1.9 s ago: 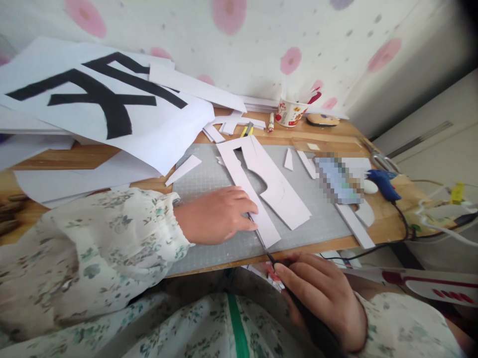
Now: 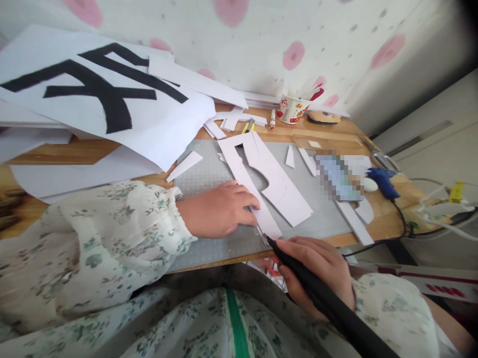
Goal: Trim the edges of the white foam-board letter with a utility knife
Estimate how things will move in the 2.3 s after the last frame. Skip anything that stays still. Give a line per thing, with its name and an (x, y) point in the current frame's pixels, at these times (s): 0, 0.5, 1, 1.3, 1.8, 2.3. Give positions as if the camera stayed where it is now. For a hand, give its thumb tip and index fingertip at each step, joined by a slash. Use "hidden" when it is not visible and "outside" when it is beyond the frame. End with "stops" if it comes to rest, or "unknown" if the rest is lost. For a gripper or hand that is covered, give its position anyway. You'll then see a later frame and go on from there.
black utility knife: (325, 298) (335, 297) (333, 294) (330, 286) (328, 278) (306, 238)
left hand: (240, 220)/(256, 228) (239, 220)/(259, 230) (239, 220)/(256, 230) (239, 218)/(251, 231) (236, 208)/(245, 224) (237, 198)/(243, 185)
right hand: (289, 265)/(277, 248) (292, 266)/(281, 248) (292, 263)/(283, 246) (288, 252)/(281, 237) (281, 246)/(275, 229) (273, 228)/(270, 212)

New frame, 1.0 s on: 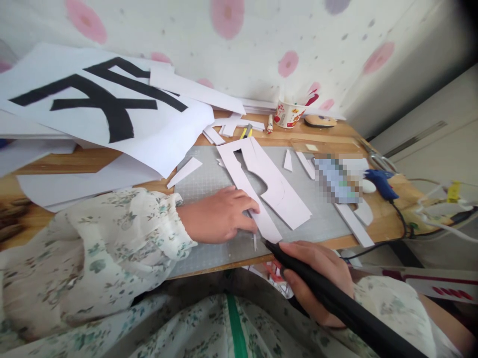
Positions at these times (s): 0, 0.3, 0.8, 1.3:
black utility knife: (332, 296) (329, 288) (327, 281) (305, 242)
left hand: (239, 225)/(256, 234) (239, 223)/(251, 235) (236, 213)/(244, 228) (237, 202)/(243, 190)
right hand: (291, 266)/(282, 250) (287, 256)/(280, 240) (280, 250)/(274, 233) (272, 232)/(269, 215)

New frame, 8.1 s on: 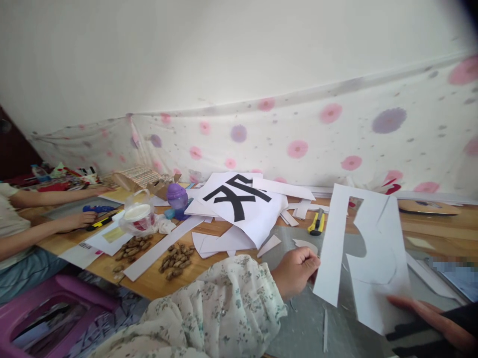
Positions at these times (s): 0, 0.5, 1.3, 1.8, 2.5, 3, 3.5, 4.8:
white foam-board letter: (367, 255) (365, 256) (349, 256) (321, 213) (327, 210) (333, 218) (332, 217) (342, 226)
black utility knife: hidden hidden (427, 312) outside outside (469, 274) (455, 269) (457, 266)
left hand: (326, 257)/(317, 268) (325, 257)/(316, 267) (314, 241)/(334, 255) (331, 209)/(321, 221) (332, 191)/(323, 214) (342, 195)/(329, 223) (335, 196)/(334, 225) (341, 197)/(348, 237)

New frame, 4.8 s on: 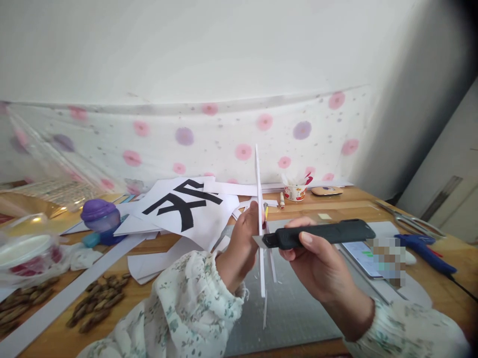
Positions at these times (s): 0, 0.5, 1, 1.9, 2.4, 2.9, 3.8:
white foam-board letter: (261, 221) (268, 227) (244, 211) (280, 196) (283, 191) (245, 179) (236, 174)
black utility knife: (317, 235) (325, 224) (322, 226) (317, 225) (320, 222) (320, 220) hidden
left hand: (258, 197)/(266, 229) (269, 204)/(273, 225) (236, 189)/(245, 216) (253, 193)/(272, 208) (259, 199)/(280, 225) (242, 190)/(253, 213) (234, 185)/(244, 204)
right hand: (303, 232)/(293, 228) (310, 218)/(306, 213) (294, 237)/(296, 237) (291, 221)/(288, 216) (292, 222)/(290, 216) (301, 218)/(301, 225) unknown

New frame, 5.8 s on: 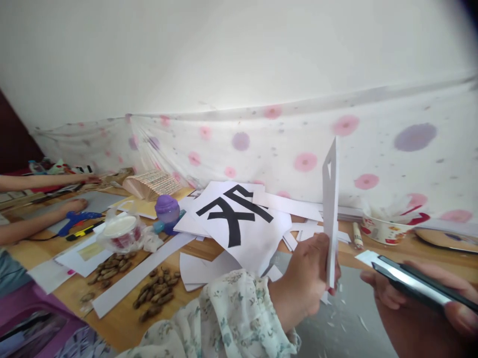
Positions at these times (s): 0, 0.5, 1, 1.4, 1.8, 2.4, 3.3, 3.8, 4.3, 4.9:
white foam-board letter: (331, 213) (352, 223) (365, 224) (360, 224) (357, 220) (349, 215) (334, 205) (360, 218) (374, 228) (397, 251)
black utility knife: (422, 287) outside outside outside (465, 327) (445, 328) (447, 337) outside outside outside
left hand: (325, 229)/(335, 262) (345, 241)/(347, 277) (351, 245)/(357, 286) (352, 242)/(353, 280) (349, 239)/(352, 274) (351, 238)/(347, 266) (331, 224)/(328, 255) (349, 241)/(348, 274) (360, 254)/(361, 292) (417, 306)/(385, 308)
right hand: (447, 301)/(412, 272) (445, 312)/(431, 285) (439, 297)/(427, 275) (432, 303)/(421, 280) (420, 302)/(413, 284) (411, 312)/(402, 291) (418, 327)/(395, 302) (461, 309)/(443, 283) outside outside

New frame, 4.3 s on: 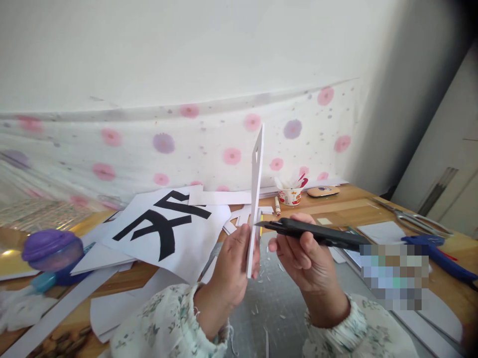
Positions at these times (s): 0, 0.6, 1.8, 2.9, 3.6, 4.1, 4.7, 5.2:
white foam-board letter: (255, 199) (269, 210) (276, 204) (231, 173) (250, 170) (251, 162) (240, 164) (217, 202)
black utility knife: (314, 234) (326, 234) (330, 234) hidden (272, 252) (270, 250) (263, 258) (320, 235)
left hand: (246, 222)/(255, 251) (273, 243)/(269, 254) (278, 250)/(272, 260) (243, 227)/(247, 222) (244, 229)/(258, 221) (241, 230)/(258, 225) (238, 226)/(245, 218) (214, 212)/(229, 219)
right hand: (308, 233)/(298, 219) (311, 236)/(306, 221) (316, 240)/(312, 226) unknown

